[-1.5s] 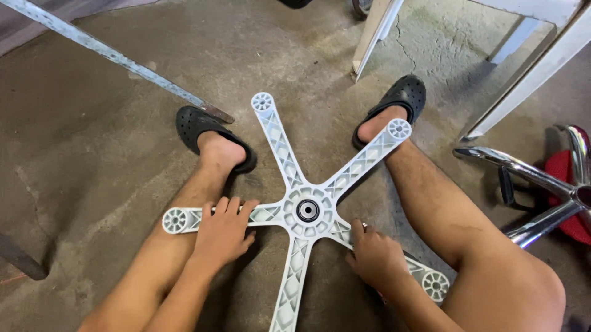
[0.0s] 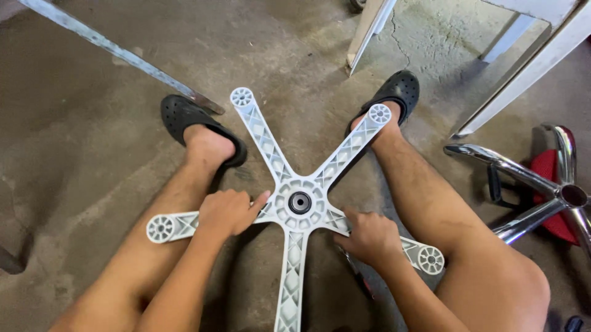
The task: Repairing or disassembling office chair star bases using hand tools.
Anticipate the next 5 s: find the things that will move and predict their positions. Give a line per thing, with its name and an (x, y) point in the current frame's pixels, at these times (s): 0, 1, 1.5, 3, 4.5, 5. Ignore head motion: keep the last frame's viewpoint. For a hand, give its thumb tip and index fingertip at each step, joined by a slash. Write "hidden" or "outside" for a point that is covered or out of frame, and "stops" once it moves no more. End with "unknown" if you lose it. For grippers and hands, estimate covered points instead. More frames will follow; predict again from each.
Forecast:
white plastic five-arm chair base: (299, 203) (305, 223) (303, 222) (299, 215) hidden hidden
chrome five-arm chair base: (573, 196) (573, 196) (573, 196) (573, 196) outside outside
left hand: (267, 194)/(243, 212) (271, 211)/(246, 227) (270, 209)/(244, 224) (267, 202)/(242, 216) unknown
right hand: (336, 238)/(350, 217) (340, 258)/(350, 239) (345, 257)/(352, 246) (337, 245)/(344, 225) (502, 216)/(519, 230) (513, 215)/(503, 223)

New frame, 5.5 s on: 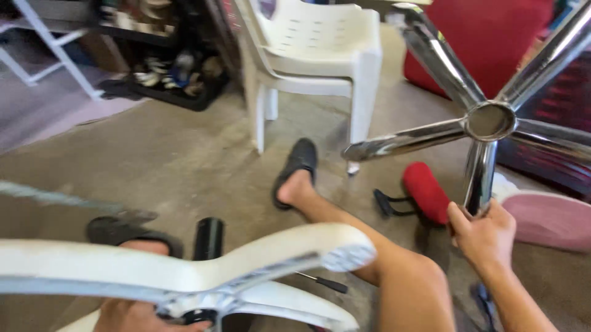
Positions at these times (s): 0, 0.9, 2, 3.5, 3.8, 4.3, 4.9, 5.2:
white plastic five-arm chair base: hidden outside outside (228, 299) (233, 303) (231, 311) (233, 280) (230, 276)
chrome five-arm chair base: (489, 121) (236, 240) (277, 205) (261, 261) (243, 285) (234, 305) (225, 294) (217, 278)
right hand: (448, 206)/(459, 220) (299, 267)/(310, 260) (331, 251)/(339, 233) (340, 280)/(337, 272) (331, 289)/(325, 279) (319, 288)/(309, 277) (304, 270)/(297, 263) (297, 261)/(289, 255)

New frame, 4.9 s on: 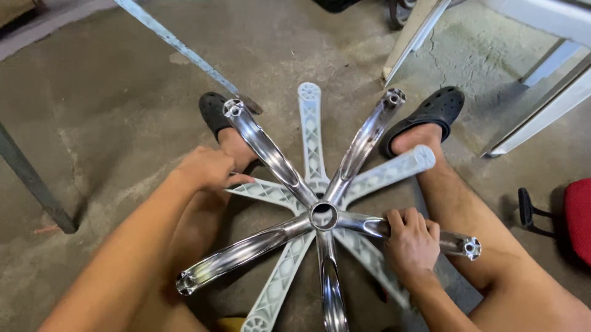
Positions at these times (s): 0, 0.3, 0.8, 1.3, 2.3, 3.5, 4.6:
white plastic five-arm chair base: (319, 203) (317, 198) (318, 201) (321, 205) (329, 216) (330, 136) (346, 122)
chrome five-arm chair base: (323, 216) (322, 201) (321, 204) (326, 210) (452, 165) (544, 196) (500, 190)
left hand: (251, 184)/(220, 179) (247, 187)/(215, 183) (251, 186)/(219, 179) (254, 186)/(223, 180) (326, 230)/(314, 181) (329, 154)/(302, 132) (364, 199)/(358, 165)
right hand: (392, 228)/(389, 219) (390, 217)/(383, 207) (391, 219)/(386, 210) (340, 228)/(353, 208) (423, 189)/(424, 195) (502, 213)/(498, 226) (476, 227)/(473, 240)

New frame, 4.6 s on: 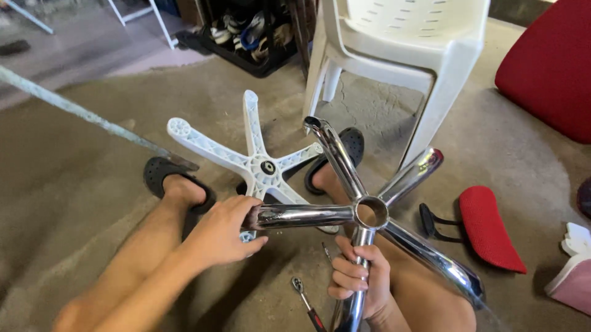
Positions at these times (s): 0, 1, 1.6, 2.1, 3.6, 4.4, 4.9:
chrome five-arm chair base: (370, 213) (371, 218) (427, 243) (529, 156) (103, 251) (160, 250) (178, 244)
left hand: (266, 240)/(260, 209) (225, 248)/(219, 224) (213, 229)/(227, 204) (321, 179)/(300, 117) (85, 325)/(87, 302) (91, 303)/(98, 270) (62, 279)/(42, 265)
right hand: (359, 248)/(359, 260) (340, 241)/(343, 242) (386, 232)/(393, 232) (452, 172)/(467, 177) (124, 282)/(139, 256) (171, 271)/(179, 262) (192, 260)/(193, 248)

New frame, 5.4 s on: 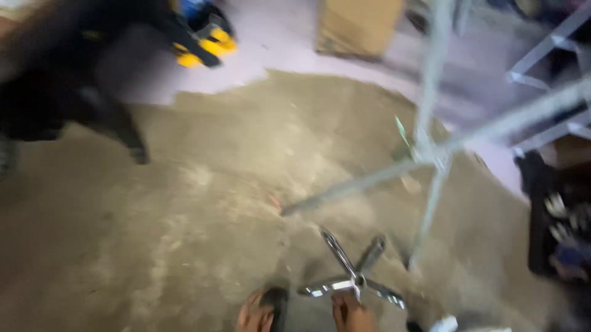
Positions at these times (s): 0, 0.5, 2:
left hand: (273, 306)/(271, 301) (160, 314)/(149, 284) outside

